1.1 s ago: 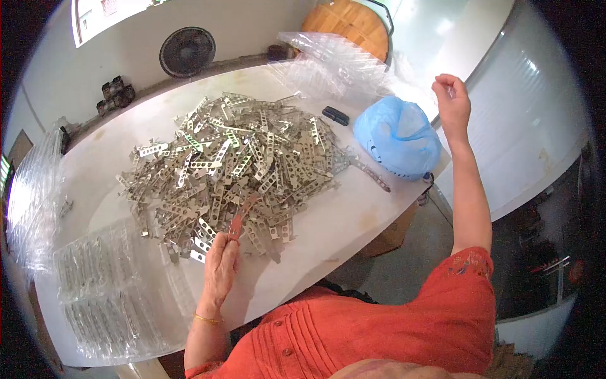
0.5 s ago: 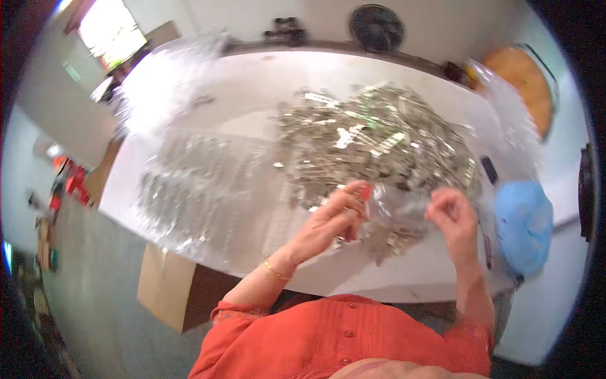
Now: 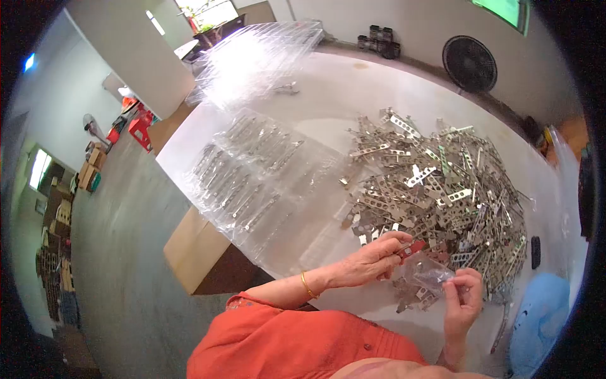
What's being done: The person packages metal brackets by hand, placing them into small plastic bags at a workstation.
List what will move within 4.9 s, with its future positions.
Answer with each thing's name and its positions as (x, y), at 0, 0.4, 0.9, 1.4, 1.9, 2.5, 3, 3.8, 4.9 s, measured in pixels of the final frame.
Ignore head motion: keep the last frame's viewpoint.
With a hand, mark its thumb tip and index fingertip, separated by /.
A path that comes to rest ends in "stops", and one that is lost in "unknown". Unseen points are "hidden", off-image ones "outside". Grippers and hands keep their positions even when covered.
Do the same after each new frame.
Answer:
perforated metal bracket: (407, 252) (405, 264) (381, 258) (379, 245) (365, 243) (370, 239) (374, 252) (405, 264) (377, 259)
small clear plastic bag: (428, 273) (413, 288) (399, 287) (396, 276) (409, 264) (403, 270) (395, 283) (450, 264) (424, 261)
left hand: (401, 259)/(403, 262) (395, 270)/(400, 272) (373, 265)/(381, 264) (368, 257)/(372, 257) (365, 246)/(372, 249) (365, 248)/(369, 251) (362, 264)/(366, 263) (377, 275)/(382, 273) (373, 267)/(378, 270)
right hand: (448, 286)/(456, 281) (437, 297)/(447, 294) (431, 294)/(444, 279) (433, 279)/(437, 276) (444, 275)/(450, 270) (440, 281)/(452, 270) (438, 289)/(445, 280) (461, 263)/(460, 263) (446, 262)/(445, 260)

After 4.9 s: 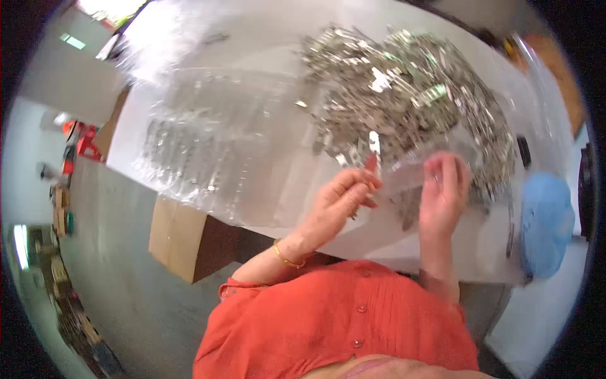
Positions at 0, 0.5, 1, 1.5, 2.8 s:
perforated metal bracket: (367, 175) (360, 167) (356, 165) (360, 181) (359, 195)
small clear plastic bag: (421, 166) (402, 177) (407, 183) (414, 183) (426, 165)
left hand: (366, 186)/(372, 189) (358, 176)/(363, 181) (354, 180)/(364, 182) (352, 184)/(368, 173) (356, 202)/(362, 211)
right hand: (447, 162)/(444, 161) (455, 167)/(444, 170) (466, 173)/(461, 175) (468, 171)/(461, 170) (452, 164)/(446, 167)

